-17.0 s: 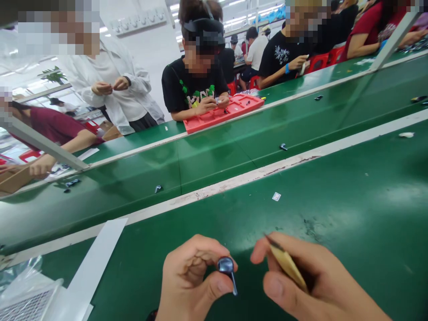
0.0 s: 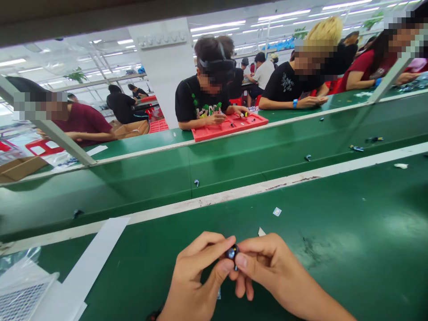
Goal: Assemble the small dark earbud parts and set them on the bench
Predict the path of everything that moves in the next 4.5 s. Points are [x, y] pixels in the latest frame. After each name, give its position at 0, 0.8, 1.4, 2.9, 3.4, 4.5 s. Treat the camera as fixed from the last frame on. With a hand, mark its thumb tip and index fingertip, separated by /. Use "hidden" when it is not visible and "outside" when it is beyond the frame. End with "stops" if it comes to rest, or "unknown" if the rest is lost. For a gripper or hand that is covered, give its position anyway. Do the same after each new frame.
dark blue earbud: [232, 254] [234, 256] [235, 256] [236, 252] [237, 249] [240, 260]
left hand: [235, 259]/[239, 240] [237, 262]/[241, 248] [235, 263]/[247, 250] [232, 255]/[246, 243] [234, 256]/[245, 240] [233, 263]/[252, 250]
right hand: [232, 257]/[232, 284] [235, 256]/[238, 288] [236, 260]/[237, 288] [236, 251]/[240, 285] [238, 250]/[239, 280] [238, 258]/[251, 293]

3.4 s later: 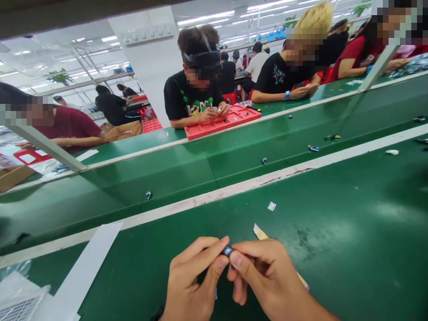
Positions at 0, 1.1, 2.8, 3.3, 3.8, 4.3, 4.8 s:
dark blue earbud: [227, 251] [231, 262] hidden [232, 272] [226, 258] [232, 256] [231, 261]
left hand: [225, 259]/[235, 241] [224, 265]/[242, 251] unknown
right hand: [227, 254]/[231, 283] [228, 261]/[243, 296] [257, 286]/[245, 283] [237, 267]/[246, 289] [221, 262]/[230, 285] [229, 250]/[233, 271] [268, 277]/[263, 288]

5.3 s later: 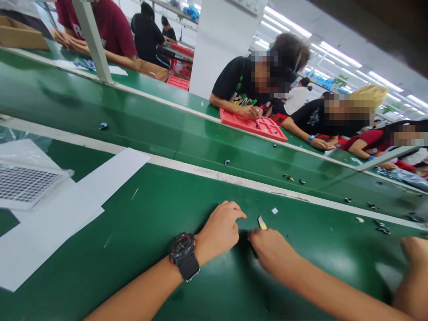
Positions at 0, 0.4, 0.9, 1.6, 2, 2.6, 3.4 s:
dark blue earbud: [272, 226] [276, 228] [271, 220] [270, 217] [275, 220] [274, 224] [274, 226]
left hand: [232, 225]/[251, 222] [268, 227]/[284, 222] [265, 217]/[271, 219] [265, 220]/[278, 215] [273, 221]/[285, 217] [274, 226]/[283, 226] [273, 227]/[282, 228]
right hand: [257, 243]/[254, 253] [280, 226]/[269, 245] [279, 221]/[263, 230] [271, 224]/[275, 214] [278, 228]/[277, 223] [278, 233]/[271, 228] [281, 234]/[276, 229]

